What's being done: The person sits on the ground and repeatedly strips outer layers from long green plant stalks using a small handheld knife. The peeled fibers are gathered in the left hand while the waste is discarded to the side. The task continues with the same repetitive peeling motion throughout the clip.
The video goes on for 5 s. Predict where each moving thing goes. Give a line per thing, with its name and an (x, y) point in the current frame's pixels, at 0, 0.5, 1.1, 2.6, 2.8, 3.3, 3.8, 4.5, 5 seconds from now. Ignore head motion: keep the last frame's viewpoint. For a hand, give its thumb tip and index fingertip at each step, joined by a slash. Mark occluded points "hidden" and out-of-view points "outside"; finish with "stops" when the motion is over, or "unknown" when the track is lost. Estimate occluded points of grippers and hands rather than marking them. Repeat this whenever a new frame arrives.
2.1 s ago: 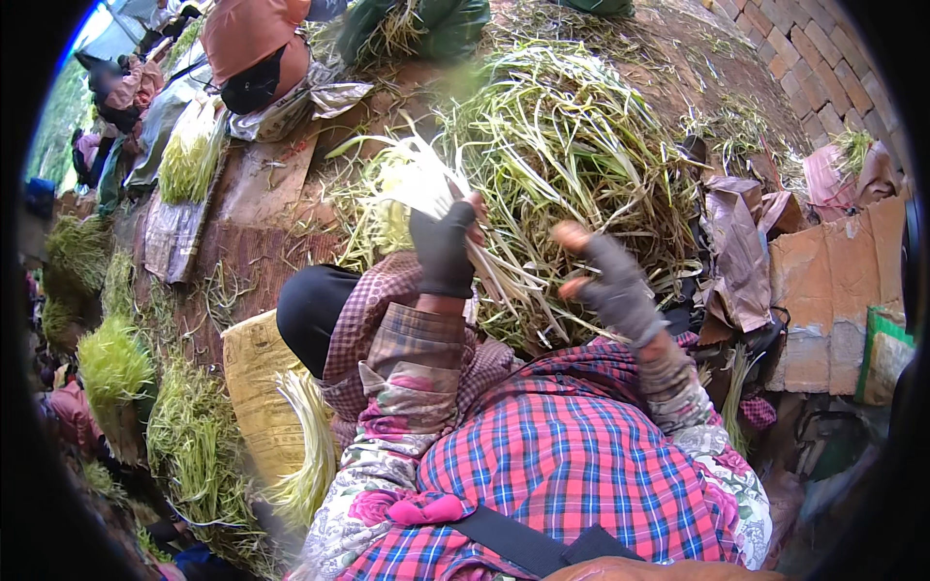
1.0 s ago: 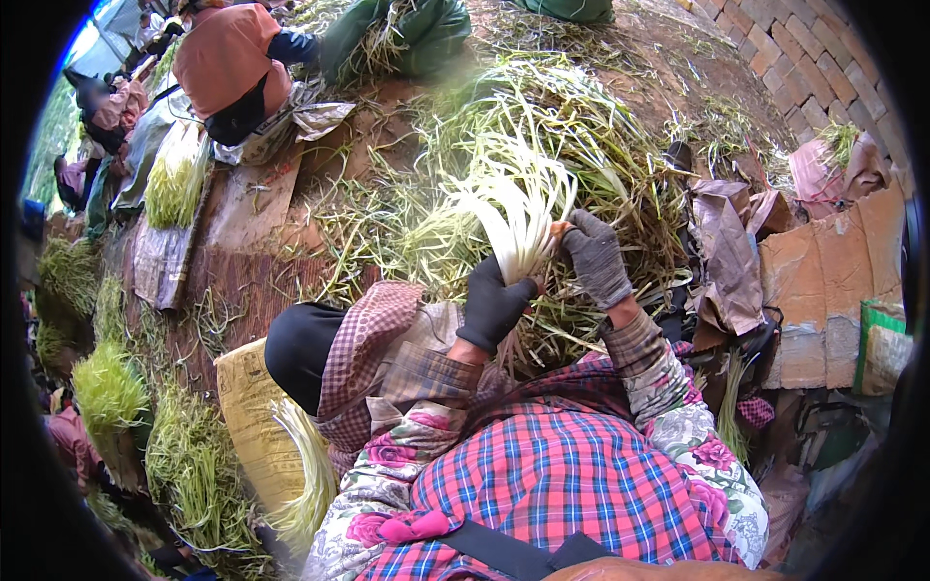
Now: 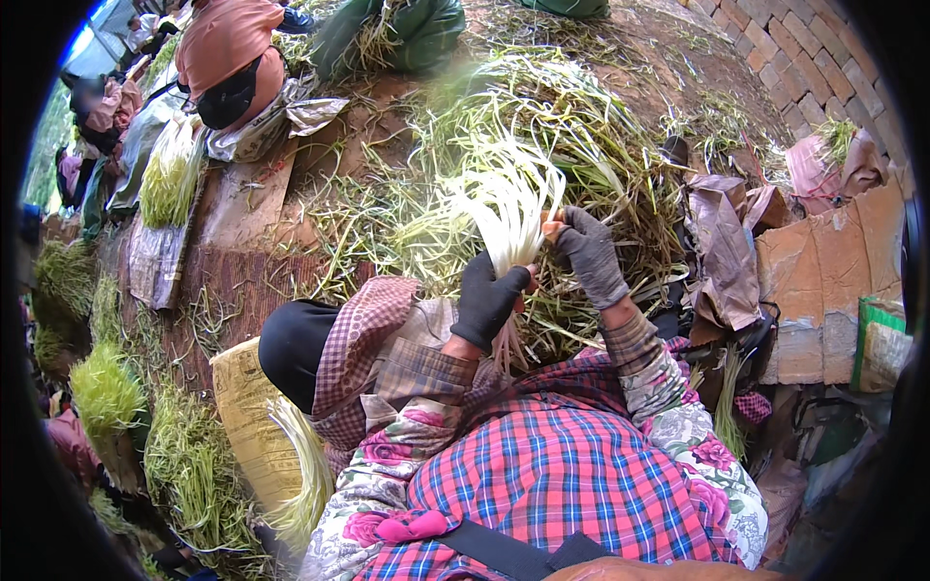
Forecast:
bunch of pale yellow-white stalks: (510, 229) (515, 237) (477, 216) (369, 346) (360, 349) (341, 367) (347, 351) (362, 358) (346, 343)
left hand: (530, 267)/(530, 262) (534, 275)/(536, 267) (506, 243)/(518, 233) (405, 437)/(405, 397) (401, 440)/(396, 378) (384, 438)/(368, 386) (360, 406)/(362, 378) (392, 418)/(386, 380) (361, 407)/(362, 383)
right hand: (549, 223)/(548, 227) (583, 222)/(578, 229) (629, 214)/(609, 219) (450, 364)/(444, 330) (464, 362)/(454, 354) (497, 318)/(483, 317) (510, 305)/(495, 302) (471, 354)/(468, 352) (508, 261)/(512, 261)

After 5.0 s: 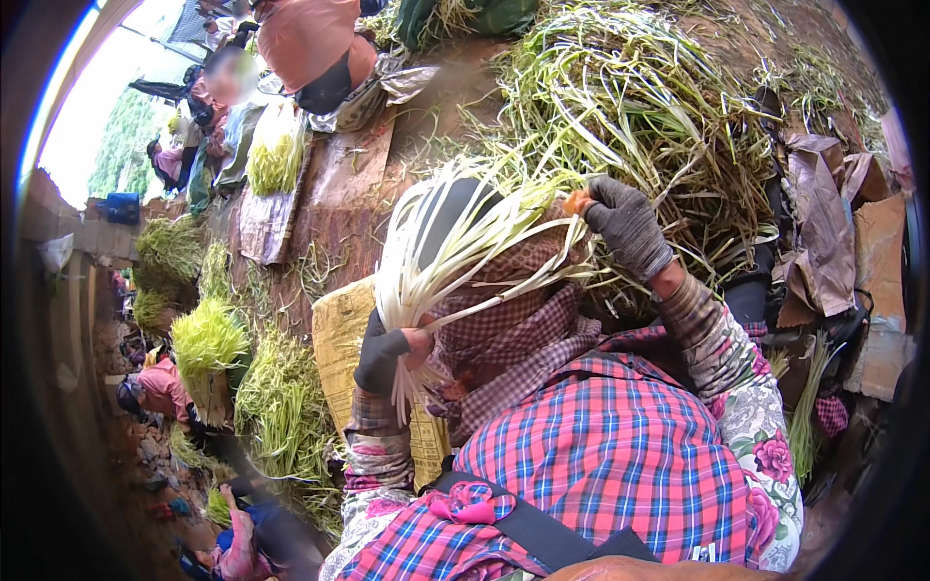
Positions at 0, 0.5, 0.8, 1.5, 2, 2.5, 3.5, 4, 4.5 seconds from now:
bunch of pale yellow-white stalks: (411, 276) (408, 276) (413, 278) (391, 267) (368, 261) (380, 274) (414, 291) (430, 294) (424, 298)
left hand: (417, 334)/(426, 315) (419, 328)/(429, 310) (432, 329)/(440, 308) (395, 324)/(404, 310) (378, 319)/(383, 302) (398, 334)/(401, 313) (434, 351)/(445, 318) (455, 354)/(460, 324) (444, 355)/(453, 313)
right hand: (575, 206)/(583, 207) (590, 184)/(587, 194) (519, 285)/(507, 271) (676, 216)/(675, 217) (578, 254)/(568, 231) (535, 241)/(539, 232) (499, 279)/(497, 266) (484, 314)/(475, 304) (583, 231)/(588, 231)

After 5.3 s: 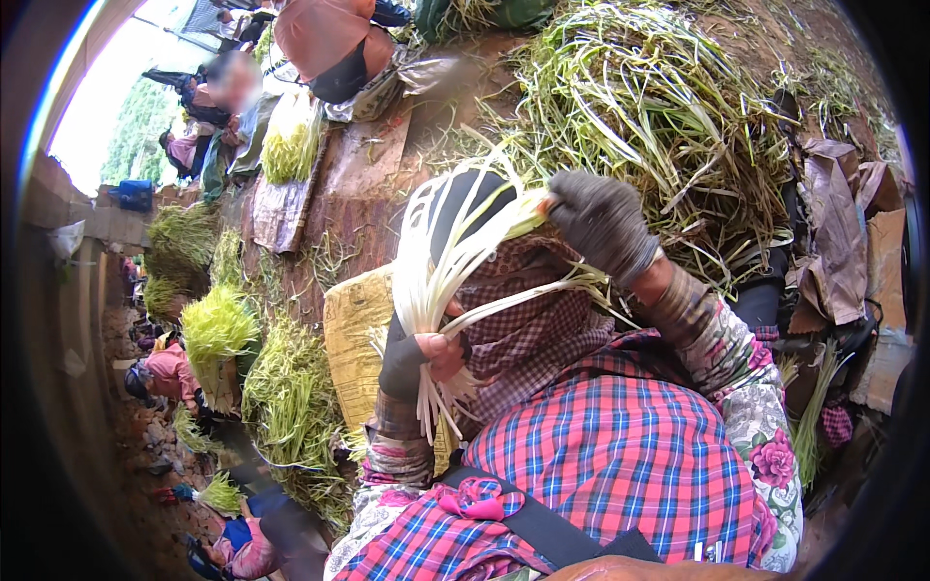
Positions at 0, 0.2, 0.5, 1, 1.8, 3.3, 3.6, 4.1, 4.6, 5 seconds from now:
bunch of pale yellow-white stalks: (424, 280) (423, 278) (423, 287) (411, 283) (443, 277) (431, 261) (434, 259) (441, 263) stops
left hand: (437, 343)/(454, 308) (431, 341)/(450, 305) (435, 355)/(452, 318) (413, 362)/(424, 320) (457, 344)/(476, 308) (441, 308)/(452, 285) (446, 308)/(458, 284) (454, 307)/(465, 285) stops
right hand: (548, 203)/(556, 193) (594, 189)/(604, 191) (529, 232)/(532, 223) (538, 228)/(536, 202) (543, 286)/(533, 278) (570, 297)/(568, 263) (550, 289)/(549, 287) (571, 303)/(559, 301) (571, 280)/(564, 284) (551, 290)/(552, 287)

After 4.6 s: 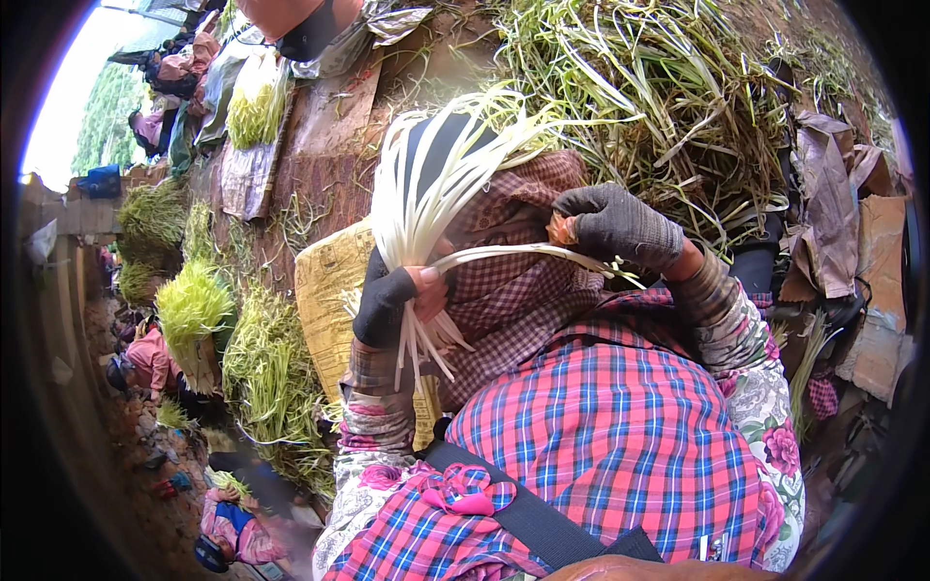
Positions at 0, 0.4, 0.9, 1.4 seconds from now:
right hand: (560, 236)/(551, 240) (537, 247)/(538, 243) (579, 226)/(582, 224) (558, 246)/(557, 234)

